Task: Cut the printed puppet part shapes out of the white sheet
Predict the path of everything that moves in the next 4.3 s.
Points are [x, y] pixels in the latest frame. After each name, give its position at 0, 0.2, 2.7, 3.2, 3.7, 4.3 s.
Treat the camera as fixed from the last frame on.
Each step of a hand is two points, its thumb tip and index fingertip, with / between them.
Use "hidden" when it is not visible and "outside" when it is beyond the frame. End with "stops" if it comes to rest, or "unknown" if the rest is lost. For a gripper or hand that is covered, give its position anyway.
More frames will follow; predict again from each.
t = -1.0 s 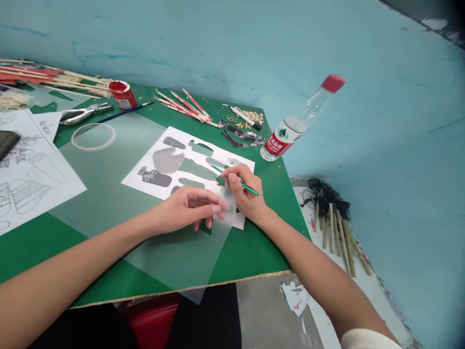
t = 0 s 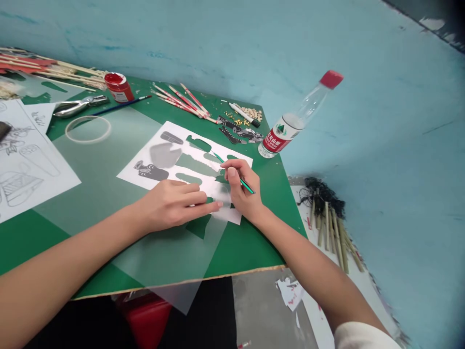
green craft knife: [236, 174] [247, 174] hidden [269, 220] [258, 192] [238, 181]
large translucent plastic sheet: [131, 194] [127, 199] [154, 198] stops
left hand: [202, 201]/[218, 206] [207, 203]/[214, 205] [214, 209]/[215, 210] stops
right hand: [231, 168]/[222, 168] [247, 162]/[233, 167] unknown

